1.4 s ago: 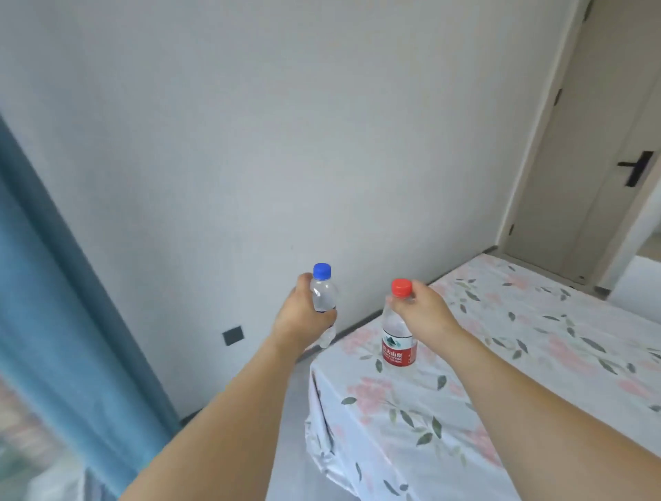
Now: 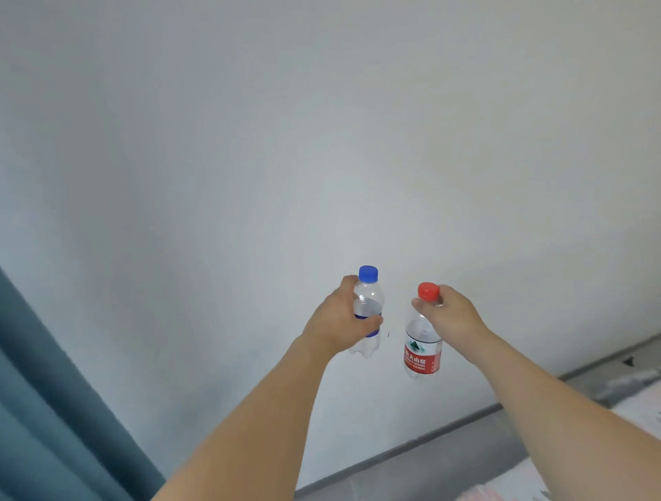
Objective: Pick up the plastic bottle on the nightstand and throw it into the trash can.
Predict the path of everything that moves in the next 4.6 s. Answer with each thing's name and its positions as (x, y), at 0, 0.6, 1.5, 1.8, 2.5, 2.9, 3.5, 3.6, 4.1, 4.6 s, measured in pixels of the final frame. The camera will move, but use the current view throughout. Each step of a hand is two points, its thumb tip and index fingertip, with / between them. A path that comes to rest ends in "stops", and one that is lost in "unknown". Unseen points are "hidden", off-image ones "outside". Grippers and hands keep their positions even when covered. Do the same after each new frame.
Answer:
clear plastic bottle with blue cap: (367, 311) (441, 240) (593, 203) (634, 196) outside outside outside outside outside outside
water bottle with red cap and red label: (424, 332) (496, 275) (633, 235) outside outside outside outside outside outside outside
left hand: (380, 314)/(365, 281) (444, 243)/(446, 218) (603, 208)/(606, 173) (641, 201)/(658, 167) outside outside outside outside outside outside
right hand: (415, 296)/(420, 295) (502, 239)/(514, 241) (653, 207)/(660, 213) outside outside outside outside outside outside outside

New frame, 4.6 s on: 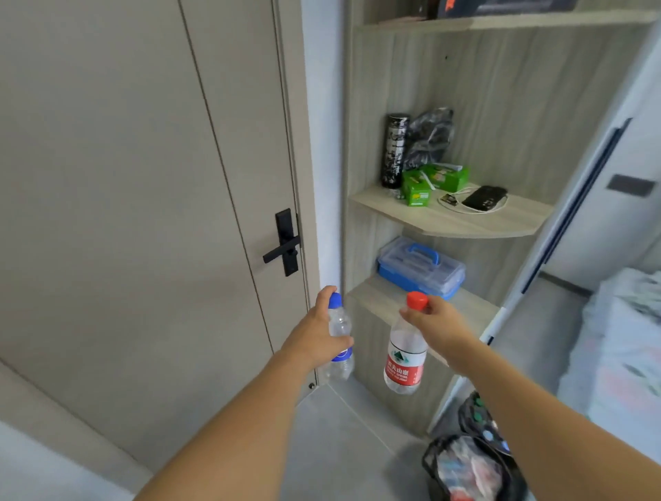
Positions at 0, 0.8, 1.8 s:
clear plastic bottle with blue cap: (339, 336) (555, 328) (494, 406)
water bottle with red cap and red label: (408, 345) (612, 371) (525, 433)
left hand: (352, 338)/(338, 288) (566, 335)/(565, 290) (503, 398)/(498, 391)
right hand: (401, 307)/(407, 304) (622, 347)/(629, 348) (536, 411)/(536, 417)

